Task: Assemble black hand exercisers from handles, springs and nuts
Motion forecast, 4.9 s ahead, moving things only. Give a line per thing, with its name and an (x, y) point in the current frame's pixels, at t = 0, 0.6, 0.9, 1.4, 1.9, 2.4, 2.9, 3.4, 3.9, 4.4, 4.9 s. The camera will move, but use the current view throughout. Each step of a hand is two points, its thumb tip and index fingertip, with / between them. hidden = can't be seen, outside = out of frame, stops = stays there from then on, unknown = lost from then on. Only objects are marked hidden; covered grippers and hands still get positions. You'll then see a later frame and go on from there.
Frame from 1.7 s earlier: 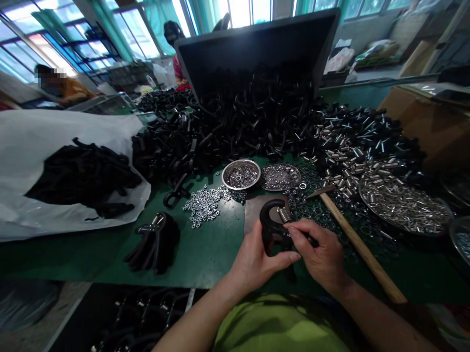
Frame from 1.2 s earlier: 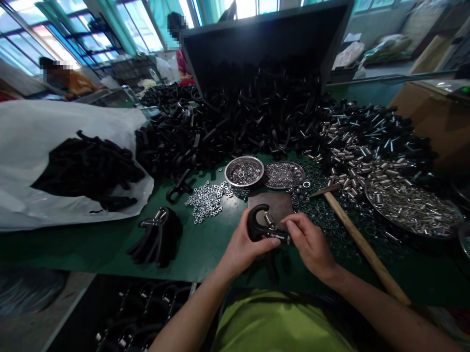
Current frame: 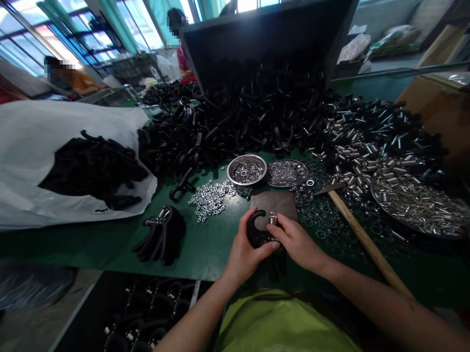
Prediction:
black hooked exerciser handle: (254, 236) (260, 244) (264, 245) (263, 219) (256, 226) (256, 226) (257, 224) (261, 216) (259, 218) stops
black handle with spring fitted: (275, 240) (277, 240) (279, 242) (277, 226) (272, 227) (272, 227) (272, 228) (272, 229) stops
wooden-handled hammer: (363, 239) (363, 239) (363, 239) (363, 239) (363, 239) (363, 239) (363, 239) (363, 239) (361, 218) (336, 241) (312, 246)
left hand: (277, 244)/(257, 209) (281, 254)/(265, 216) (281, 253)/(270, 216) (276, 218)/(271, 199) (244, 179)/(242, 176) (245, 176)/(243, 171) (258, 213)/(258, 214) (265, 216)/(265, 218) (259, 228)/(267, 215) (258, 229)/(258, 217) (258, 229)/(256, 226)
right hand: (267, 225)/(268, 232) (272, 232)/(274, 231) (271, 232)/(273, 229) (271, 210)/(277, 213) (245, 175)/(247, 170) (256, 175)/(254, 172) (265, 198)/(267, 201) (295, 201)/(294, 192) (340, 198)/(335, 186) (318, 213)/(309, 200) (301, 236)/(278, 216)

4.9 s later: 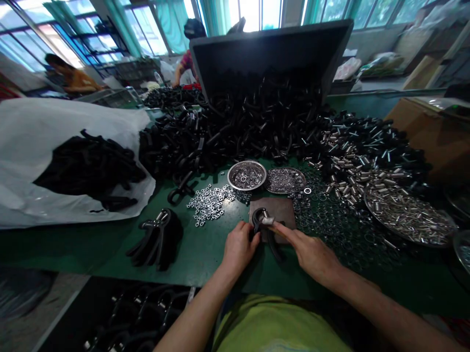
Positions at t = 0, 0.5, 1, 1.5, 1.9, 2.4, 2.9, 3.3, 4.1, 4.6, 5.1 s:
black hooked exerciser handle: (256, 226) (266, 222) (280, 229) stops
black handle with spring fitted: (270, 238) (253, 218) (266, 219) (266, 219) (266, 219) (266, 219) (266, 219) (266, 219) (261, 220) stops
wooden-handled hammer: (312, 251) (369, 243) hidden hidden hidden hidden (347, 223) (347, 223) (374, 235) (318, 225) (320, 232)
left hand: (257, 234)/(255, 232) (267, 228)/(269, 226) (267, 201)/(269, 198) (278, 178)/(277, 182) (277, 182)/(277, 182) (274, 222)/(273, 220) (273, 222)/(272, 220) (273, 221)/(271, 219) (271, 222)/(273, 220) (268, 231)/(273, 229) (268, 234)/(270, 222)
right hand: (300, 242)/(278, 221) (345, 226)/(342, 211) (287, 185)/(283, 183) (283, 183)/(282, 182) (285, 181)/(282, 180) (286, 188)/(283, 186) (275, 205)/(274, 206) (272, 208)/(272, 206) (351, 225)/(347, 219) (306, 217)/(293, 199) (307, 222)/(294, 205)

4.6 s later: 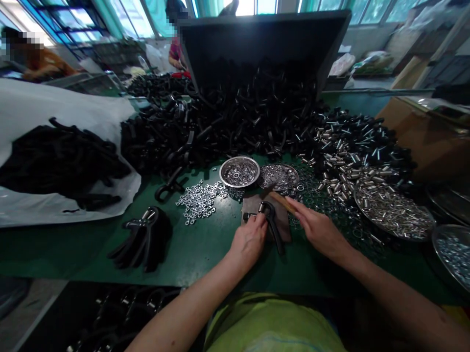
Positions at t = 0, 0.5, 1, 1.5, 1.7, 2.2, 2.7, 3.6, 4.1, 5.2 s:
black hooked exerciser handle: (273, 225) (273, 226) (274, 224) (274, 231) (254, 217) (238, 215) (148, 231) (146, 225) stops
black handle with spring fitted: (250, 218) (253, 217) (256, 220) (257, 220) (250, 227) (231, 227) (132, 227) stops
wooden-handled hammer: (312, 225) (313, 231) (322, 235) (320, 247) (342, 247) (350, 238) (349, 225) (360, 238) stops
black straight exerciser handle: hidden hidden hidden hidden hidden hidden hidden hidden (210, 175) (229, 233)
metal spring with adjusting screw: hidden hidden hidden hidden hidden hidden hidden hidden (323, 171) (274, 239)
left hand: (261, 228)/(266, 226) (261, 231)/(263, 219) (259, 232)/(256, 231) (260, 232)/(257, 231) (255, 220)/(255, 224) (237, 219)/(238, 223) (126, 230)/(120, 226) (275, 143)/(278, 145) (212, 158)/(210, 157) (254, 236)/(250, 225)
right hand: (299, 214)/(287, 196) (300, 219)/(288, 202) (312, 233)/(298, 210) (310, 236)/(291, 218) (330, 225)/(321, 207) (340, 234)/(333, 215) (345, 230)/(338, 212) (331, 174)/(333, 180) (327, 176)/(327, 173) (269, 245)/(270, 235)

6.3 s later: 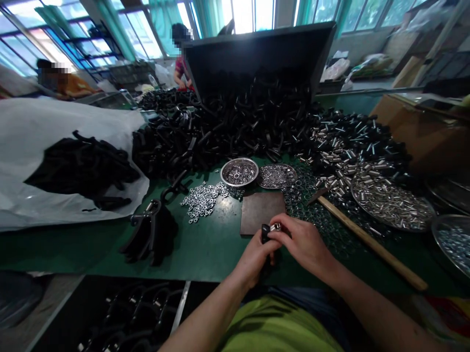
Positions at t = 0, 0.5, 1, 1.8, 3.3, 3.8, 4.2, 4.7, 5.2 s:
black straight exerciser handle: (266, 238) (258, 244) (265, 241) (269, 224) (250, 221) (256, 219) (253, 214) (260, 218) (260, 219)
metal spring with adjusting screw: (275, 228) (259, 222) (266, 219) (276, 212) (241, 210) (248, 206) (256, 204) (264, 207) (265, 207)
left hand: (281, 239)/(278, 236) (263, 229)/(266, 242) (263, 219)/(277, 234) (278, 221)/(278, 232) (250, 215)/(251, 218) unknown
right hand: (271, 231)/(270, 227) (300, 215)/(300, 216) (284, 216)/(283, 221) (274, 217)/(270, 223) (261, 221)/(258, 216) (267, 226)/(263, 208) (265, 218)/(257, 219) (244, 176)/(244, 178) (243, 172)/(241, 171)

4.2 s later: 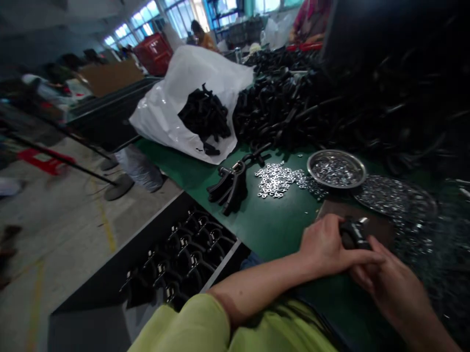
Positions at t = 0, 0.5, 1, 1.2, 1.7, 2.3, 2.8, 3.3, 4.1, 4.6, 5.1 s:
black straight exerciser handle: (351, 235) (351, 241) (349, 241) (351, 240) (349, 241) (353, 244) (353, 245) (346, 224) (343, 240) (350, 241) (347, 243)
metal spring with adjusting screw: (363, 225) (364, 231) (365, 231) (364, 232) (367, 234) (371, 237) (376, 242) (375, 231) (361, 215) (366, 228) (371, 239)
left hand: (387, 262)/(350, 222) (368, 267)/(352, 232) (360, 264)/(352, 231) (360, 263)/(353, 231) (357, 260)/(350, 232) (362, 264)/(364, 232) (358, 264)/(363, 230) (371, 239)/(353, 215) (340, 212)/(351, 225) (365, 263)/(362, 229) (355, 263)/(349, 235)
right hand: (371, 251)/(349, 240) (344, 177)/(340, 179) (346, 171)/(343, 169) (367, 198)/(359, 197) (362, 231)/(352, 227) (367, 241)/(365, 234) (379, 197)/(374, 194) (400, 194)/(396, 192) (367, 229)/(367, 234) (362, 242)/(351, 235) outside

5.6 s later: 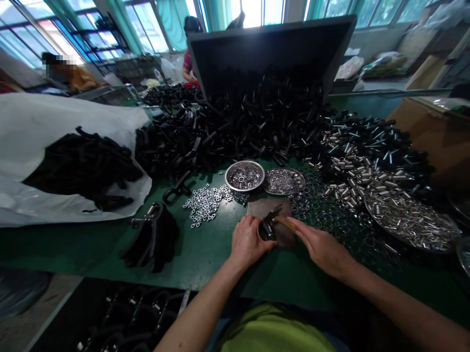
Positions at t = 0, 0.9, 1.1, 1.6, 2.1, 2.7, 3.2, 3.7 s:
wooden-handled hammer: (319, 244) (354, 231) (360, 233) stops
black straight exerciser handle: (266, 231) (266, 219) (284, 230) (285, 245) (282, 247) (277, 250) (274, 256) (277, 258)
metal spring with adjusting screw: (275, 215) (274, 208) (287, 207) (284, 218) (282, 218) (277, 217) (272, 222) (274, 229)
black hooked exerciser handle: (178, 188) (178, 188) (178, 188) (170, 188) (238, 208) (258, 236) (255, 236) (257, 243)
left hand: (274, 242)/(264, 223) (283, 231)/(265, 217) (254, 205)/(247, 194) (181, 173)/(177, 176) (243, 213)/(231, 192) (288, 257)/(269, 223) (275, 239)/(265, 217) (279, 253)/(260, 216)
right hand: (301, 233)/(287, 217) (317, 218)/(314, 201) (282, 221)/(276, 215) (282, 231)/(278, 230) unknown

